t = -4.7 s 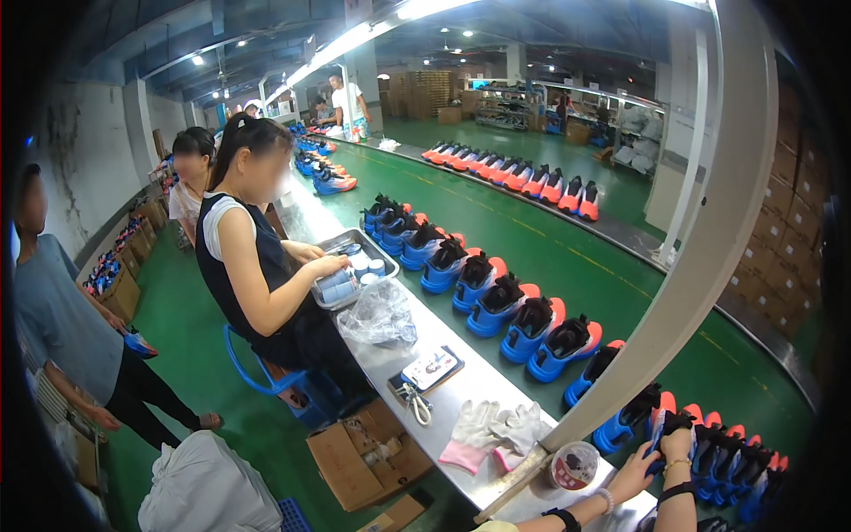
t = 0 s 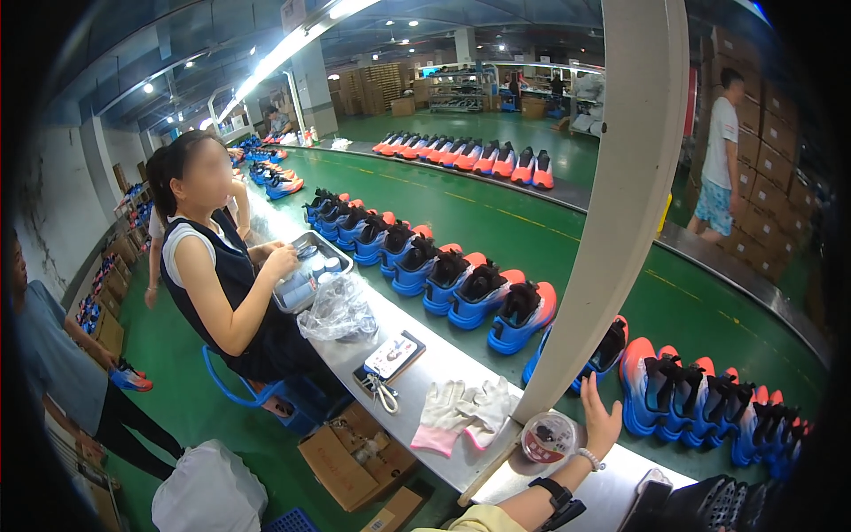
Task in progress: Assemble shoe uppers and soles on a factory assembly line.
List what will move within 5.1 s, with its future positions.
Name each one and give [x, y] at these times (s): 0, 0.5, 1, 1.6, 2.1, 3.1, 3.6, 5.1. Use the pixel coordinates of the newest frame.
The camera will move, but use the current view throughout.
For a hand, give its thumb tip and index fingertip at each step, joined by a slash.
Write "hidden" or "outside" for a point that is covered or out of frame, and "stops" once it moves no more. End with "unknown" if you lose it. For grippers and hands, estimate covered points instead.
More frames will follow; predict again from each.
blue and coral sneaker: [641, 386] [641, 386] [623, 371] [625, 369] [612, 362] [614, 354] [602, 363] [602, 363]
blue and coral sneaker: [673, 395] [673, 395] [673, 395] [673, 395] [673, 395] [673, 395] [663, 376] [647, 376]
black perforated shoe insert: hidden hidden [715, 505] [641, 397] [627, 368] hidden hidden hidden
black perforated shoe insert: hidden hidden hidden hidden hidden hidden [728, 518] [638, 379]
left hand: [617, 398]/[594, 374] [664, 428]/[658, 397] [633, 421]/[632, 405] [622, 419]/[610, 375] [620, 418]/[613, 393] [601, 396]/[594, 368] [644, 429]/[646, 396] [633, 422]/[620, 395]

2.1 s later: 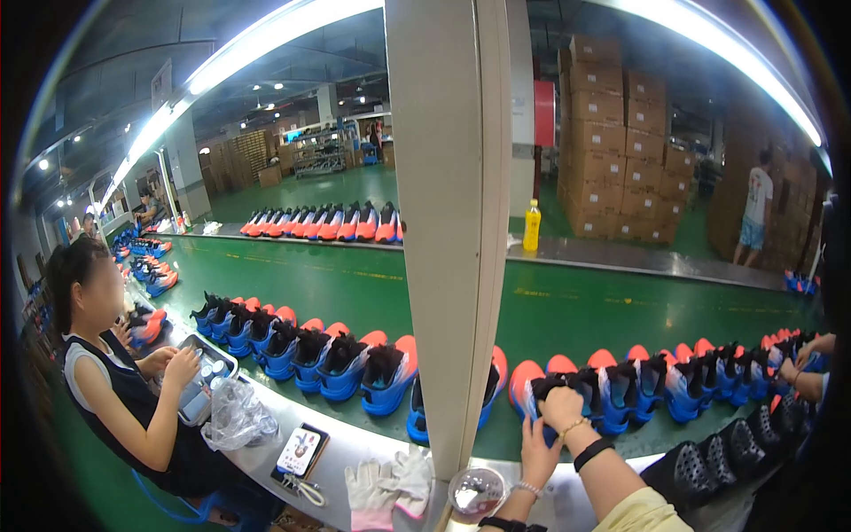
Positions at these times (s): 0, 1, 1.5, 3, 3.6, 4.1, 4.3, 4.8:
blue and coral sneaker: [569, 379] [569, 379] [573, 396] [560, 402] [545, 394] [554, 396] [555, 395] [548, 403]
black perforated shoe insert: hidden hidden [724, 459] [564, 398] [556, 391] [557, 389] [556, 388] hidden
left hand: [561, 438]/[544, 419] [533, 427]/[515, 406] [590, 438]/[579, 410] [576, 437]/[552, 419] [570, 434]/[561, 423] [574, 430]/[563, 418] [574, 429]/[563, 418] [699, 471]/[701, 463]
right hand: [543, 400]/[551, 404] [564, 413]/[562, 389] [735, 482]/[742, 467] [566, 406]/[582, 400] [551, 407]/[550, 388] [550, 391]/[565, 397] [550, 388]/[565, 395] [588, 465]/[580, 472]

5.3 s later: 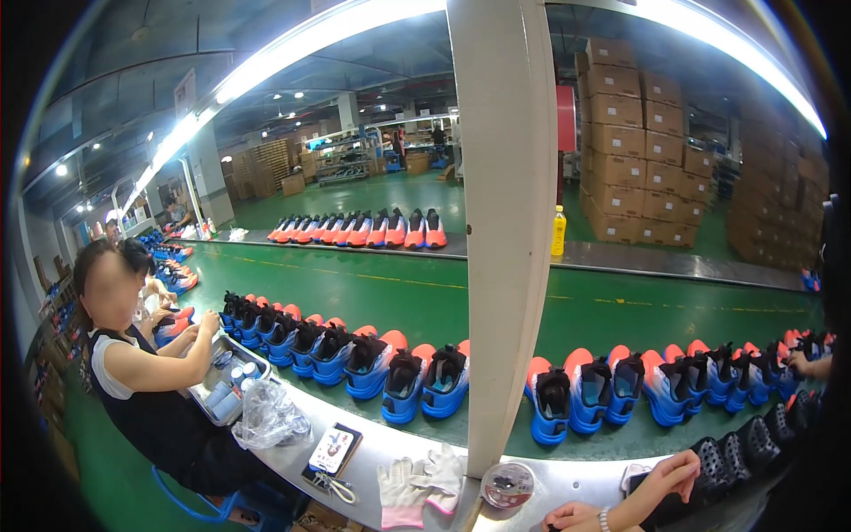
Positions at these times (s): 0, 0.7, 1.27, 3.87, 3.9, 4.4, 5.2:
blue and coral sneaker: [586, 390] [586, 390] [586, 390] [600, 409] [600, 409] [568, 400] [584, 406]
black perforated shoe insert: hidden hidden hidden [604, 397] [604, 396] [578, 390] [581, 396]
left hand: [694, 464]/[696, 473] [715, 483]/[706, 501] [718, 486]/[713, 495] [600, 431]/[577, 410] [600, 430]/[579, 410] [588, 437]/[578, 416] [586, 430]/[577, 413]
right hand: [586, 473]/[578, 479] [589, 484]/[582, 490] [603, 498]/[595, 504] [604, 395]/[624, 384] [602, 393]/[622, 380] [573, 402]/[585, 400] [573, 393]/[586, 394]

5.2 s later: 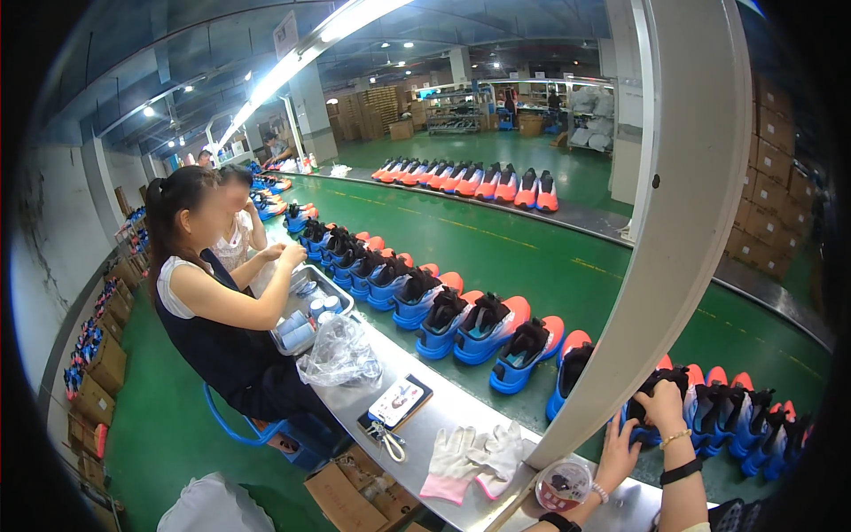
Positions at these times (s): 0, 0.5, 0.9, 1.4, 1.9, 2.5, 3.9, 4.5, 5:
blue and coral sneaker: [645, 414] [646, 400] [635, 388] [640, 399] stops
blue and coral sneaker: [684, 397] [684, 397] [684, 397] [670, 395] [663, 417] [666, 412] [643, 397] stops
blue and coral sneaker: [700, 408] [700, 408] [700, 408] [700, 408] [700, 408] [700, 408] [700, 408] [679, 406] [678, 428]
black perforated shoe insert: hidden hidden hidden hidden hidden [667, 409] [634, 390] hidden hidden
left hand: [637, 440]/[636, 418] [633, 432]/[628, 404] [617, 426]/[610, 403] [654, 422]/[644, 405] [644, 450]/[638, 431] [646, 452]/[646, 434] [637, 443]/[630, 419] [662, 439]/[660, 411] [668, 463]/[666, 438]

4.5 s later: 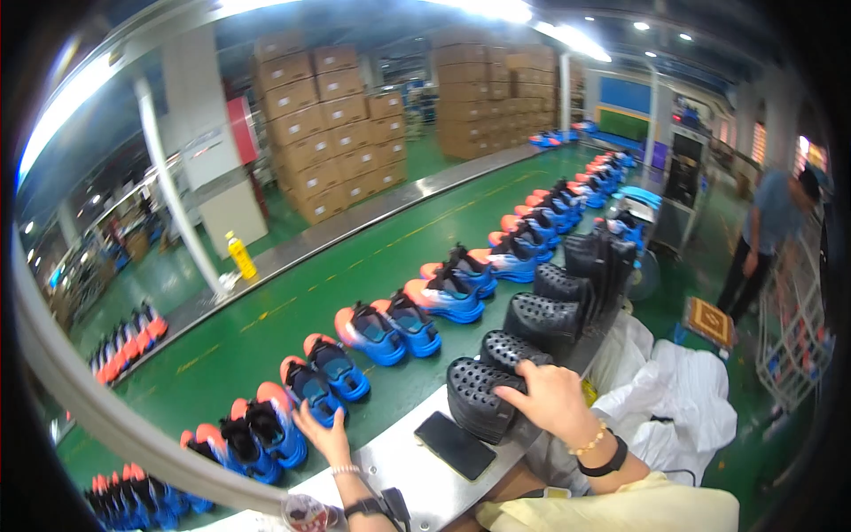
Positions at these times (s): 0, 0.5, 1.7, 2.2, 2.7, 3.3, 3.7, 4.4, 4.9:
blue and coral sneaker: [310, 390] [329, 401] [320, 399] [307, 403] [298, 408] stops
blue and coral sneaker: [336, 367] [336, 367] [336, 367] [336, 367] [336, 366] [362, 383] [353, 383] [347, 384] [344, 386]
black perforated shoe insert: [481, 387] [490, 380] [330, 386] hidden hidden hidden hidden hidden hidden
black perforated shoe insert: hidden hidden hidden [554, 304] [554, 304] [561, 301] [359, 376] [355, 376] [349, 379]
left hand: [338, 413]/[309, 404] [362, 419]/[335, 412] [361, 418]/[343, 414] [319, 439]/[293, 430] [360, 382]/[340, 377] [396, 407]/[375, 395] [396, 404]/[377, 394] [391, 407]/[375, 401] [389, 404]/[371, 400]
right hand: [500, 390]/[526, 378] [502, 397]/[534, 376] [325, 394]/[334, 391] [377, 423]/[355, 394] [546, 359]/[551, 328] [566, 332]/[579, 303] [366, 384]/[378, 369] [363, 388]/[368, 379] [353, 398]/[367, 387]

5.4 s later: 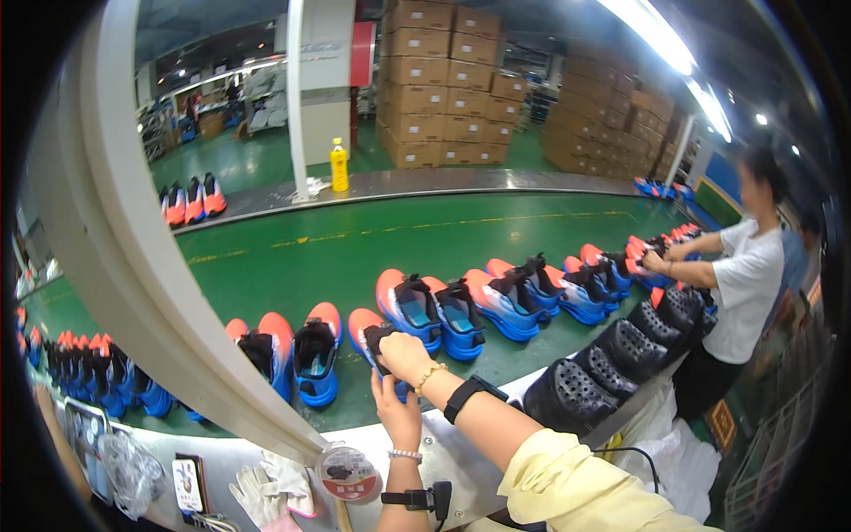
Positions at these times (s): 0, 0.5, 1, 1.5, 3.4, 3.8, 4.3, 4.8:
blue and coral sneaker: [376, 350] [395, 357] stops
blue and coral sneaker: [408, 307] [408, 307] [435, 332] [440, 351] [403, 350] [404, 341] [392, 347] [394, 346]
blue and coral sneaker: [455, 317] [455, 317] [455, 317] [455, 317] [455, 317] [455, 317] [455, 317] [450, 347]
black perforated shoe insert: [580, 391] [580, 391] [583, 392] [612, 376] [407, 336] [408, 331] hidden hidden
left hand: [413, 392]/[400, 380] [433, 361]/[415, 337] [451, 360]/[434, 352] [459, 388]/[425, 354] [441, 389]/[423, 374] [435, 380]/[420, 365] [408, 385]/[388, 370] [465, 375]/[451, 368]
right hand: [384, 354]/[389, 354] [634, 382]/[637, 360] [586, 413]/[610, 406] [611, 402]/[634, 392] [406, 344]/[413, 342] [406, 344]/[412, 336] [653, 368]/[653, 350] [614, 399]/[634, 369]

